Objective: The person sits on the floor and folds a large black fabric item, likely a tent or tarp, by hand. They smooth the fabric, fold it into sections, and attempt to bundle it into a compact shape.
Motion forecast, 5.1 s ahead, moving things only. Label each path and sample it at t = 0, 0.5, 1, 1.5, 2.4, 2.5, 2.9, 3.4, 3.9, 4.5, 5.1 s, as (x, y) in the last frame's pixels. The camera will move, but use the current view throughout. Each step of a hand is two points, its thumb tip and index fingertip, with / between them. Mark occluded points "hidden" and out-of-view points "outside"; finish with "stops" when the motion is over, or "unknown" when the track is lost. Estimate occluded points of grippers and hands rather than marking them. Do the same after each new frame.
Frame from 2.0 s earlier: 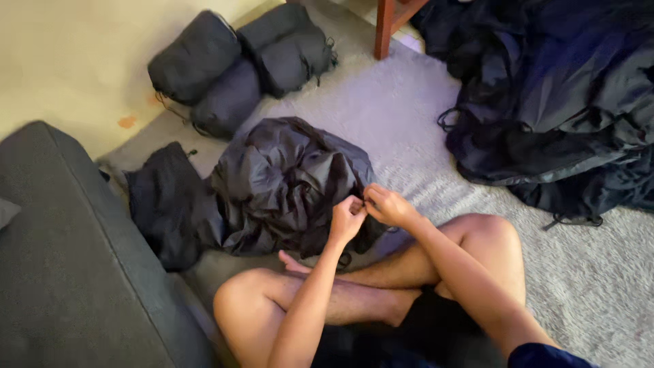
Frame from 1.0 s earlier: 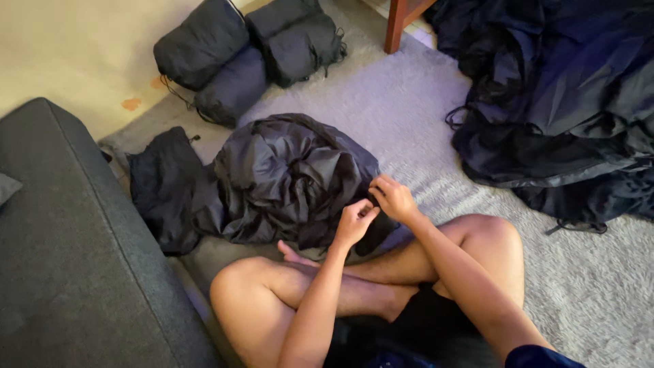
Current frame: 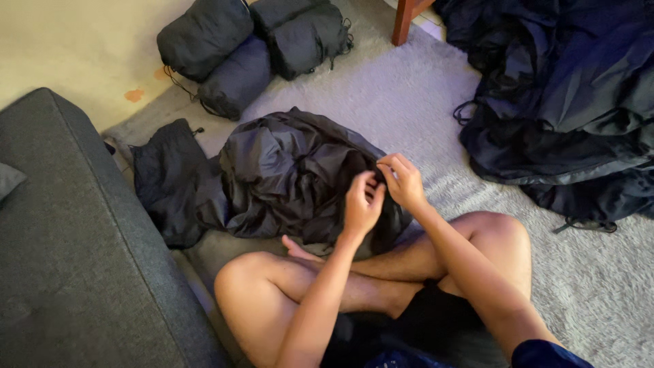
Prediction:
large black nylon fabric cover: (302, 178) (300, 178) (296, 180) (295, 181) (301, 186) stops
left hand: (382, 186)/(375, 174) (356, 154)/(355, 153) (355, 160)/(355, 159) (346, 159)/(344, 162) (341, 164)/(339, 167) (344, 165)/(342, 168) (344, 166)/(342, 171) (347, 169)/(344, 174) (346, 167)/(343, 173) (338, 161)/(336, 167) (342, 163)/(339, 169)
right hand: (379, 164)/(379, 164) (354, 164)/(352, 153) (367, 165)/(360, 164) (375, 168)/(375, 167) (375, 175)/(377, 172) (374, 177)/(375, 169) (356, 171)/(356, 171) (356, 174)/(354, 170) (356, 180)/(356, 166) (372, 179)/(373, 165) (372, 184)/(377, 175)

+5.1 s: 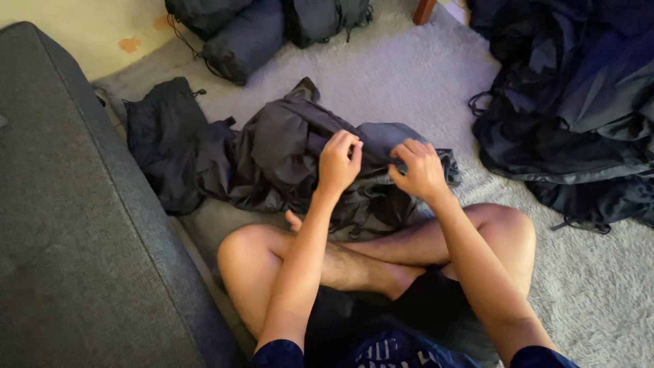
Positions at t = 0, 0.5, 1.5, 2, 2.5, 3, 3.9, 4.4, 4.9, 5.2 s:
large black nylon fabric cover: (313, 166) (307, 170) (308, 166) (316, 165) (317, 165) (317, 166) (321, 169) (318, 169) (353, 177) (351, 180)
left hand: (360, 141)/(357, 147) (358, 137)/(355, 140) (355, 133)/(349, 139) (365, 142)/(361, 145) (366, 137)/(363, 143) (359, 139)/(354, 148) (366, 144)/(362, 150) (370, 143)/(362, 145) (355, 132)/(350, 138) (350, 135)/(347, 139)
right hand: (388, 166)/(395, 158) (385, 158)/(386, 156) (398, 161)/(399, 160) (371, 160)/(376, 150) (373, 148)/(374, 147) (373, 162)/(379, 142) (379, 158)/(383, 142) (377, 157)/(380, 152) (369, 150)/(376, 141) (364, 147)/(362, 144)

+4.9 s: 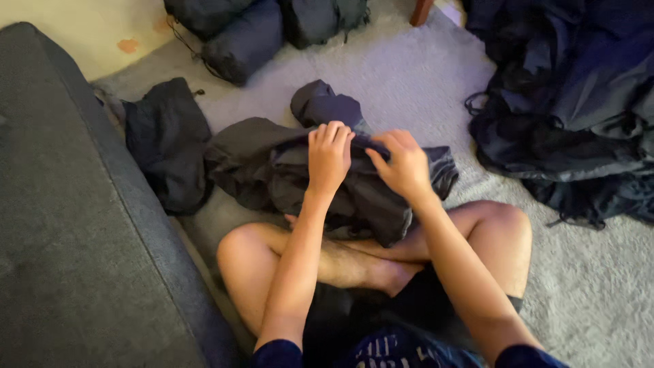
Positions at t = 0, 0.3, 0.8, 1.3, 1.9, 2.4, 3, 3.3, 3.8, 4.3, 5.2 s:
left hand: (354, 132)/(349, 137) (349, 135)/(346, 139) (356, 137)/(353, 145) (336, 127)/(336, 134) (353, 134)/(350, 139) (342, 131)/(338, 138) (356, 141)/(350, 129) (355, 155)/(356, 148) (367, 153)/(359, 151) (359, 158)/(364, 148) (339, 180)/(336, 182)
right hand: (368, 150)/(374, 140) (363, 147)/(361, 143) (376, 152)/(379, 141) (391, 153)/(394, 153) (362, 147)/(363, 143) (401, 185)/(403, 179) (368, 157)/(364, 146) (374, 163)/(371, 152) (378, 164)/(372, 158) (374, 165)/(369, 160) (366, 200)/(365, 198)

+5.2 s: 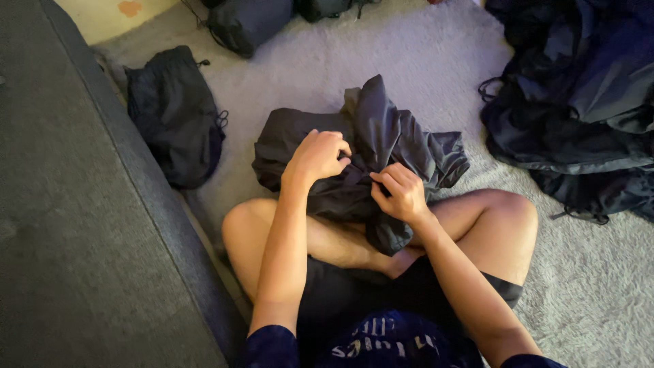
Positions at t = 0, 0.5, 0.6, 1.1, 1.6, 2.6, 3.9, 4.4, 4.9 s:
left hand: (346, 159)/(343, 162) (330, 169)/(317, 178) (334, 174)/(320, 181) (340, 122)/(336, 119) (359, 179)/(350, 165) (339, 141)/(338, 127) (339, 147)/(339, 146) (346, 150)/(345, 147) (349, 149)/(345, 146)
right hand: (372, 181)/(372, 179) (368, 191)/(369, 192) (366, 194)/(369, 198) (373, 156)/(379, 156) (363, 177)/(363, 170) (362, 141)/(365, 134) (356, 145)/(350, 124) (355, 115)/(360, 101) (349, 142)/(351, 140)

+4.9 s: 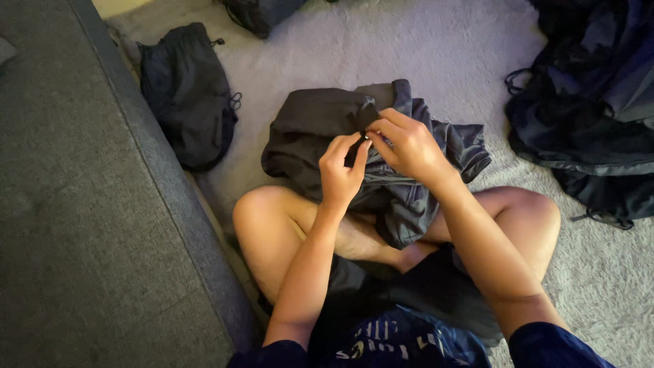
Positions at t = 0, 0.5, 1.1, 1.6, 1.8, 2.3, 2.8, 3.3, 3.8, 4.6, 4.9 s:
left hand: (368, 141)/(364, 137) (370, 145)/(368, 147) (370, 142)/(362, 138) (366, 145)/(361, 133) (362, 139)/(358, 126) (357, 141)/(354, 117) (356, 141)/(351, 117) (356, 138)/(346, 121) (355, 137)/(347, 121) (364, 138)/(346, 116) (348, 148)/(345, 124)
right hand: (369, 133)/(371, 131) (369, 107)/(373, 106) (369, 119)/(371, 114) (371, 148)/(376, 131) (380, 128)/(383, 117) (374, 134)/(378, 128) (374, 131)/(382, 124) (371, 139)/(378, 121) (368, 139)/(377, 120) (359, 161)/(359, 152) (356, 174)/(355, 161)

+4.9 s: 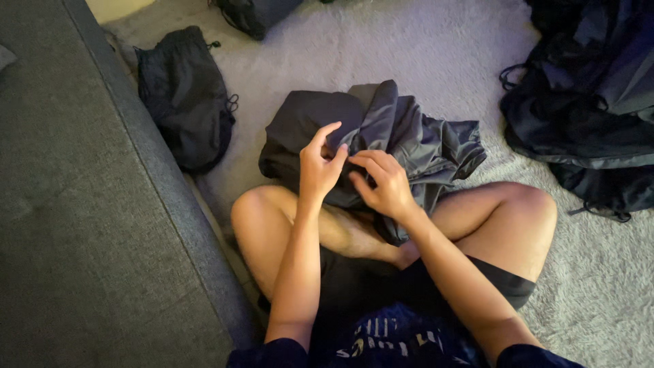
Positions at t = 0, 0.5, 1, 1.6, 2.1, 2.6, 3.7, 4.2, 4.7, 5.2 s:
large black nylon fabric cover: (368, 147) (369, 156) (364, 156) (377, 154) (371, 156) (381, 153) (371, 148) (375, 139) (363, 133) (355, 132)
left hand: (343, 147)/(340, 124) (361, 148)/(380, 128) (332, 103)/(348, 91) (372, 133)/(380, 109) (354, 80)/(355, 73) (411, 92)/(414, 50) (381, 91)/(378, 92) (398, 62)/(398, 59) (332, 22)/(331, 18) (316, 30)/(315, 18)
right hand: (351, 173)/(350, 160) (371, 152)/(379, 129) (391, 115)/(385, 107) (381, 121)/(380, 118) (403, 107)/(402, 93) (403, 88)/(406, 55) (414, 132)/(404, 112) (408, 92)/(410, 67) (372, 122)/(388, 105) (365, 142)/(375, 129)

